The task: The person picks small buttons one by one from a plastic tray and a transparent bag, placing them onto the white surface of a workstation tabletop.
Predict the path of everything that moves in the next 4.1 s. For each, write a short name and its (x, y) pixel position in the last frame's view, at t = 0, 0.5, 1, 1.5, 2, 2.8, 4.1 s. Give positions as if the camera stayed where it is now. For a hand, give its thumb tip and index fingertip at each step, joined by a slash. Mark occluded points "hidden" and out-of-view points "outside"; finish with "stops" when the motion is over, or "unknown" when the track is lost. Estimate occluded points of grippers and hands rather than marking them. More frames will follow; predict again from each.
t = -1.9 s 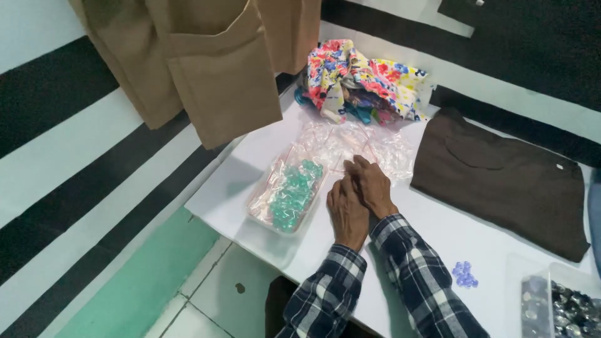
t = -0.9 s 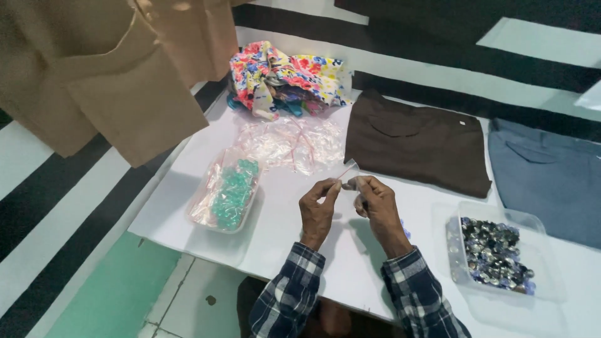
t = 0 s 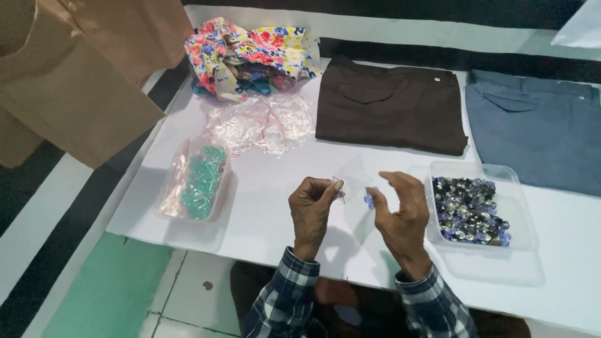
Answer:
small clear zip bag: (351, 184) (358, 185) (361, 188) (364, 197) (364, 192) (380, 222) (345, 209)
left hand: (343, 181)/(338, 184) (358, 200)/(354, 197) (353, 186)/(350, 185) (364, 200)/(363, 199) (360, 201)/(358, 210) (363, 234)/(380, 232) (334, 198)/(341, 193)
right hand: (371, 188)/(383, 172) (370, 195)/(365, 195) (352, 203)/(367, 187) (370, 198)/(377, 175) (377, 204)/(363, 199) (406, 229)/(387, 228) (390, 209)/(383, 199)

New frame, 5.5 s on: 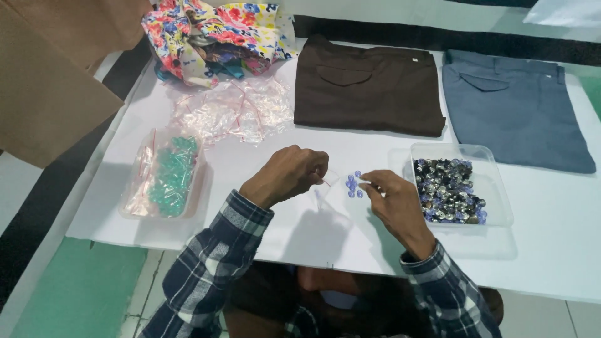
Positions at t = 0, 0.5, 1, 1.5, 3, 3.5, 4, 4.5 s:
small clear zip bag: (326, 190) (329, 189) (332, 188) (327, 187) (329, 187) (332, 184) (337, 181) (339, 193)
bunch of purple buttons: (354, 185) (354, 185) (353, 182) (353, 180) (326, 194) (332, 194) (335, 191) (340, 204)
left hand: (317, 180)/(320, 178) (322, 180)/(327, 177) (327, 184)/(331, 181) (317, 182)/(322, 180) (320, 179)/(324, 177) (327, 178)/(329, 177) (329, 172)/(330, 172) (346, 200)/(356, 142)
right hand: (364, 186)/(362, 177) (361, 198)/(362, 188) (341, 182)/(340, 170) (352, 186)/(354, 176) (352, 189)/(349, 185) (336, 180)/(337, 161) (340, 179)/(348, 158) (352, 193)/(350, 190)

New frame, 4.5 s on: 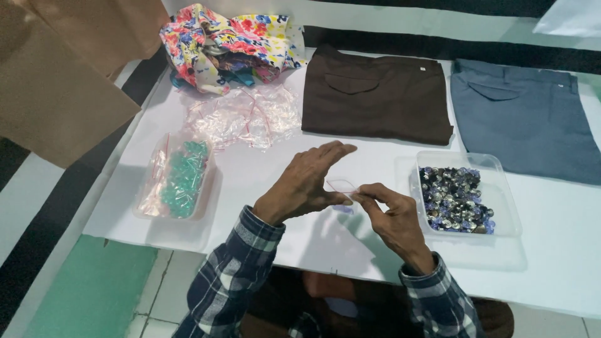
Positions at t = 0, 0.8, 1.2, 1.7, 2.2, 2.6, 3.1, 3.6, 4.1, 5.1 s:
small clear zip bag: (343, 197) (334, 215) (217, 156) (180, 151) (184, 147) (188, 150) stops
bunch of purple buttons: (344, 207) (331, 220) (229, 158) (184, 151) (187, 146) (195, 152) stops
left hand: (349, 203)/(359, 147) (328, 207)/(325, 209) (187, 148)/(182, 145) (164, 142)/(153, 116) (181, 144)/(183, 129) (169, 132)/(161, 115) (385, 178)/(393, 168) (435, 194)/(435, 198) (452, 185)/(452, 187) (456, 189)/(468, 186)
right hand: (355, 197)/(353, 194) (343, 213)/(339, 204) (226, 167)/(231, 153) (186, 160)/(170, 142) (181, 170)/(179, 148) (195, 173)/(196, 138) (462, 179)/(455, 172) (463, 210)/(456, 205) (474, 196)/(468, 185) (462, 194)/(454, 186)

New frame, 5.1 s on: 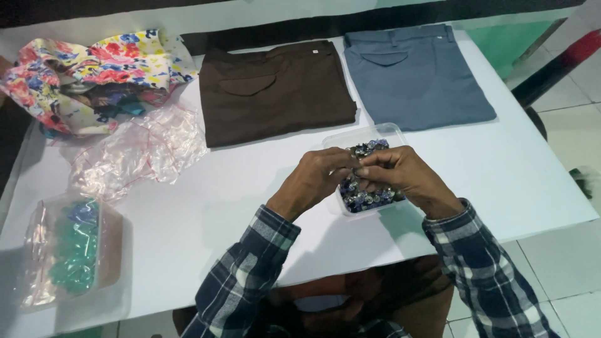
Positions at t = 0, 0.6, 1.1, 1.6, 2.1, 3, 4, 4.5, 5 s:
few purple buttons: (357, 169) (271, 191) (268, 191) (268, 191) (274, 194) stops
left hand: (352, 172)/(361, 167) (267, 193)/(265, 183) (268, 196)/(268, 180) (270, 199)/(267, 179) (340, 186)/(348, 179) (342, 167)/(345, 166) (354, 153)/(358, 150) (353, 157)/(360, 153) (354, 157)/(363, 149)
right hand: (358, 176)/(351, 169) (278, 190)/(276, 184) (275, 193)/(270, 184) (284, 191)/(273, 182) (370, 186)/(357, 180) (375, 175)/(374, 172) (374, 182)/(372, 178) (389, 163)/(378, 150) (374, 166)/(365, 161)

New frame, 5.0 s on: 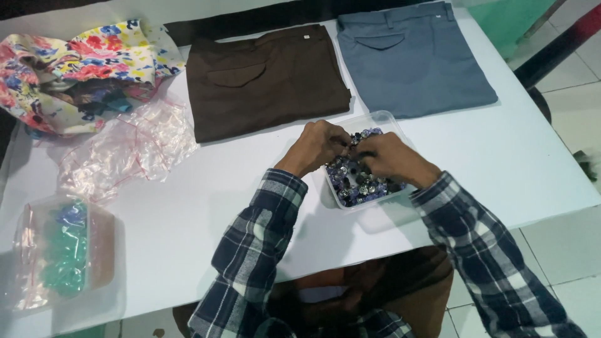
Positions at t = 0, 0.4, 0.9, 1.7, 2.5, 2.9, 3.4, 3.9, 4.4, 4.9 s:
left hand: (343, 151)/(352, 143) (349, 153)/(358, 143) (339, 141)/(349, 133) (342, 145)/(350, 138) (340, 146)/(347, 141) (339, 145)/(346, 139) (345, 149)/(353, 138) (355, 149)/(356, 138) (339, 169)/(343, 168) (340, 159)/(338, 156)
right hand: (364, 160)/(355, 155) (367, 144)/(358, 139) (355, 164)/(345, 160) (354, 178)/(354, 176) (353, 172)/(355, 169) (354, 169)/(355, 170) (363, 153)/(357, 141) (365, 151)/(361, 142) (366, 156)/(359, 148) (362, 166)/(361, 159)

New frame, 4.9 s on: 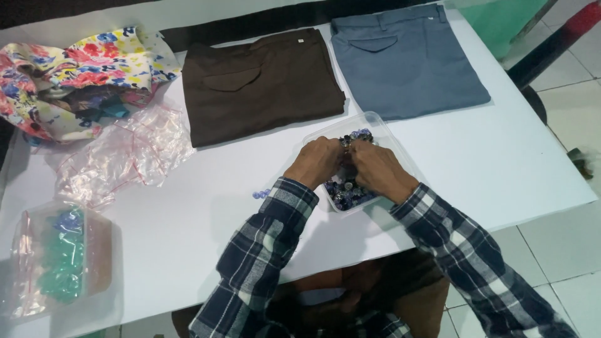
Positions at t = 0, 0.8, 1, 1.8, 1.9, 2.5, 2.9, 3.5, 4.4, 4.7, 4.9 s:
few purple buttons: hidden hidden hidden (357, 150) (357, 149) (356, 146) (309, 178) (253, 201) (260, 195) (258, 196) (255, 196)
left hand: (336, 161)/(334, 158) (353, 152)/(361, 143) (345, 156)/(350, 148) (351, 159)/(357, 147) (351, 157)/(358, 146) (354, 158)/(355, 143) (310, 187)/(304, 182) (249, 208)/(248, 205) (249, 207)/(239, 193) (252, 202)/(244, 189) (250, 203)/(241, 187)
right hand: (358, 168)/(357, 161) (357, 149)/(354, 147) (368, 156)/(362, 151) (362, 151)/(358, 147) (363, 150)/(358, 144) (361, 147)/(355, 143) (313, 184)/(310, 170) (254, 202)/(253, 196) (264, 206)/(267, 183) (259, 202)/(259, 184) (257, 203)/(253, 183)

